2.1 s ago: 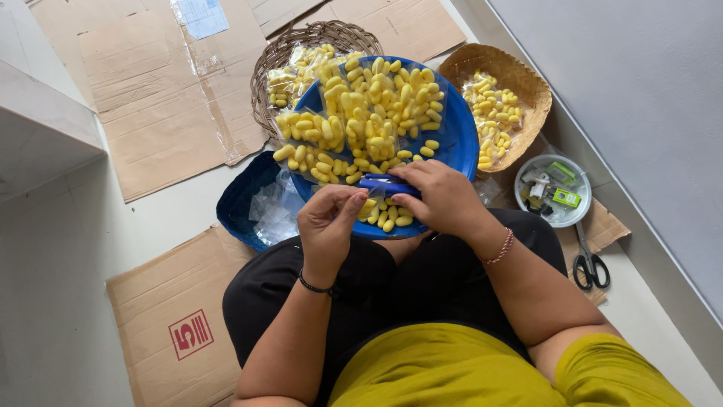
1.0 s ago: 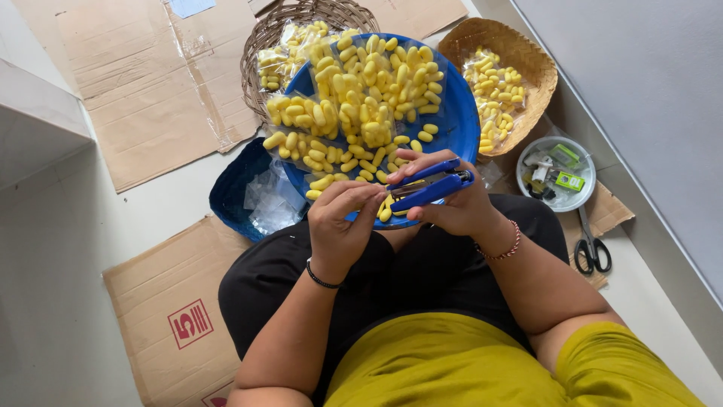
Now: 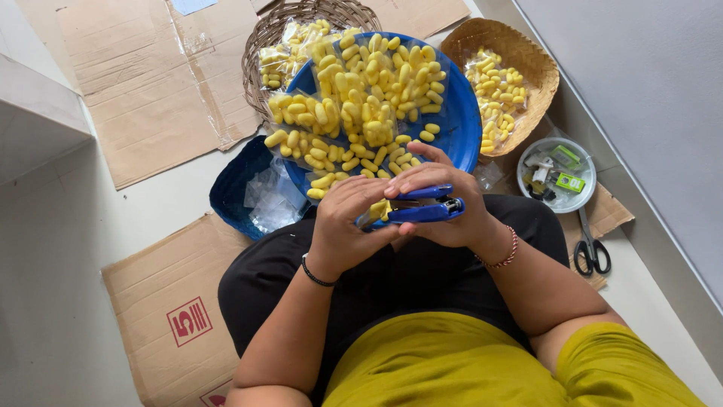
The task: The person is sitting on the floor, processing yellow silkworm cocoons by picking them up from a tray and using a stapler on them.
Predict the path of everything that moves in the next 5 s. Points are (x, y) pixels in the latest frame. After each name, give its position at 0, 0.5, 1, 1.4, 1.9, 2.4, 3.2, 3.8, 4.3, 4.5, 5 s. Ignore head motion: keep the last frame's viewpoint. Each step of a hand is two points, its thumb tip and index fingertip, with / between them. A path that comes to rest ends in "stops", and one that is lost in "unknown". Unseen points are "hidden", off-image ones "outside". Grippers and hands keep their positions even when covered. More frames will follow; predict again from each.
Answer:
blue stapler: (426, 205) (423, 207) (437, 184) (437, 186) (435, 188) (435, 191) (433, 198) (427, 210) (444, 196) (431, 158) (398, 169)
small clear packet of yellow cocoons: (377, 210) (379, 212) (375, 200) (370, 197) (374, 198) (375, 199) (381, 203) (380, 210) (384, 201) (359, 187) (357, 182)
left hand: (414, 225)/(400, 184) (409, 220)/(399, 190) (397, 204)/(390, 178) (392, 192)/(389, 181) (395, 192)/(393, 182) (394, 197)/(391, 179) (422, 217)/(402, 175) (413, 220)/(398, 191) (399, 200)/(398, 179) (379, 186)/(376, 166) (363, 181)/(358, 158)
right hand: (394, 237)/(402, 194) (394, 235)/(400, 198) (405, 212)/(416, 176) (406, 215)/(418, 177) (403, 222)/(415, 176) (403, 223)/(413, 177) (401, 231)/(414, 186) (396, 234)/(407, 196) (410, 234)/(421, 182) (401, 191)/(418, 150) (391, 189)/(397, 149)

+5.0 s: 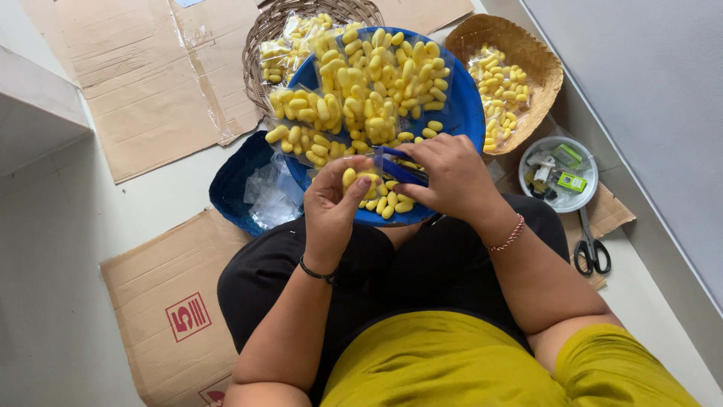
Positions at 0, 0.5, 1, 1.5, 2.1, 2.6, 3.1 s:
blue stapler: (401, 167) (404, 178) hidden hidden (388, 181) stops
small clear packet of yellow cocoons: (360, 181) (362, 172) (385, 168) (384, 192) (389, 198) (389, 194) (518, 65)
left hand: (366, 180)/(361, 156) (368, 182)/(350, 150) (400, 198)/(367, 144) (367, 188)/(388, 157) (381, 201)/(393, 186) (371, 194)/(371, 185) (350, 186)/(361, 180)
right hand: (394, 188)/(400, 147) (390, 194)/(386, 163) (403, 182)/(407, 174) (394, 195)/(406, 178) (388, 218)/(398, 204) (398, 206)/(398, 192) (529, 75)/(530, 68)

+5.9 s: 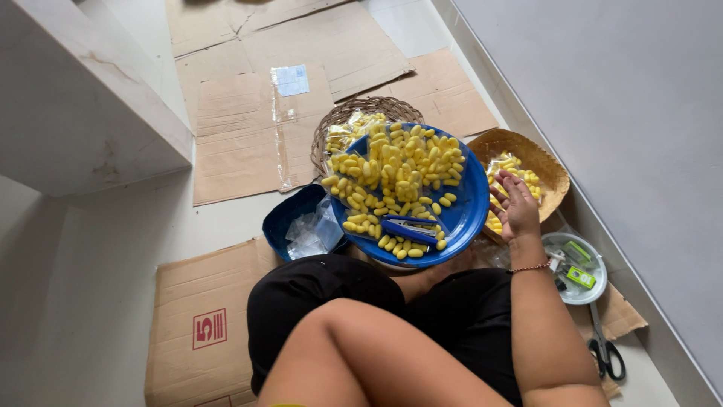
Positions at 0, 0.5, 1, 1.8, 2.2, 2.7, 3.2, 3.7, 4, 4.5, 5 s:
small clear packet of yellow cocoons: (407, 189) (407, 189) (423, 208) (420, 216) (406, 226) (412, 228) (405, 240) (395, 236) (390, 236) (387, 236) (373, 233)
left hand: outside (396, 208)/(393, 208) (379, 203)/(377, 188) (417, 229)/(396, 183) (405, 224)/(403, 216) (406, 225)/(407, 224) (415, 228)/(413, 224) (413, 231)/(408, 219) (408, 223)/(408, 216) (409, 222)/(408, 217) (391, 215)/(391, 209)
right hand: (509, 178)/(503, 171) (530, 180)/(533, 170) (431, 198)/(424, 184) (428, 209)/(423, 210) (415, 228)/(420, 220) (418, 224)/(424, 228) (423, 216)/(425, 227) (417, 218)/(415, 208) (418, 218)/(417, 219) (426, 216)/(423, 215) (423, 253)/(430, 227)

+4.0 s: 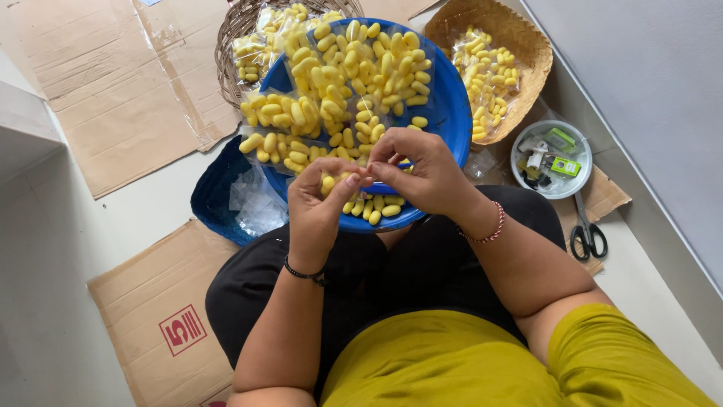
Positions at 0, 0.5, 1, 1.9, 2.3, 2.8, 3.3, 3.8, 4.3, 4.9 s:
blue stapler: (383, 187) (383, 187) (373, 181) (418, 148) (414, 155) (410, 157) (410, 159) (402, 185) (434, 192) (439, 201)
small clear packet of yellow cocoons: (340, 181) (333, 182) (310, 185) (338, 192) (340, 191) (340, 190) (342, 189) (343, 198) (373, 210) (379, 222)
left hand: (357, 176)/(355, 166) (358, 173)/(355, 166) (333, 171)/(330, 161) (368, 180)/(363, 171) (370, 181)/(366, 171) (367, 181)/(364, 170) (369, 191)/(366, 161) (389, 214)/(366, 171) (418, 209)/(393, 185) (424, 213)/(404, 196)
right hand: (369, 166)/(367, 167) (378, 164)/(374, 160) (382, 197)/(385, 163) (399, 187)/(398, 135) (392, 193)/(390, 147) (388, 193)/(387, 151) (391, 193)/(393, 149) (375, 219)/(377, 173) (457, 247)/(398, 188) (438, 242)/(407, 201)

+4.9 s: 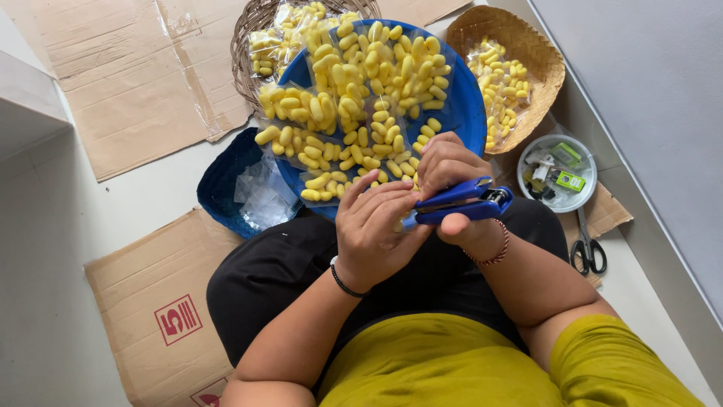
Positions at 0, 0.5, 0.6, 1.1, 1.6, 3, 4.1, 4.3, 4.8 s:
blue stapler: (460, 202) (464, 180) (469, 173) (461, 178) (455, 184) (457, 194) (397, 181) (401, 187) (408, 193)
small clear packet of yellow cocoons: (401, 220) (395, 205) (394, 203) (392, 206) (390, 207) (402, 210) (347, 161) (348, 163) (380, 175)
left hand: (438, 213)/(420, 195) (431, 212)/(418, 174) (422, 200)/(418, 177) (412, 192)/(414, 173) (409, 193)/(416, 174) (431, 211)/(425, 183) (359, 178)/(329, 134) (356, 180)/(329, 138) (391, 197)/(377, 169)
right hand: (457, 243)/(421, 201) (465, 207)/(423, 179) (481, 198)/(432, 173) (480, 203)/(420, 171) (472, 212)/(417, 180) (441, 224)/(423, 190) (384, 210)/(404, 165) (387, 186)/(398, 160) (382, 198)/(394, 197)

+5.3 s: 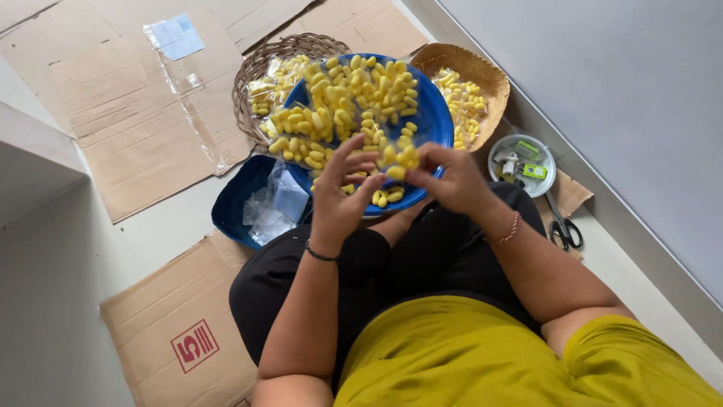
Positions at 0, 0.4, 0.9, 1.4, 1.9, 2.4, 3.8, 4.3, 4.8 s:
small clear packet of yellow cocoons: (399, 158) (478, 100) hidden hidden hidden hidden hidden hidden hidden
small clear packet of yellow cocoons: (372, 128) (372, 128) (372, 128) (372, 128) hidden hidden (372, 144) (378, 151) (379, 154)
left hand: (386, 177)/(362, 135) (317, 193)/(306, 174) (319, 236)/(317, 227) (363, 271)/(360, 255) (370, 271)/(369, 260) (397, 304)/(396, 304) (390, 277)/(384, 265) (367, 159)/(338, 127) (374, 167)/(373, 168)
right hand: (399, 178)/(415, 176) (491, 119)/(500, 111) (457, 175)/(459, 169) (456, 167)/(456, 162) (457, 166)/(460, 160) (460, 167)/(461, 163) (383, 139)/(386, 142) (393, 148)/(393, 151) (389, 164)/(392, 165)

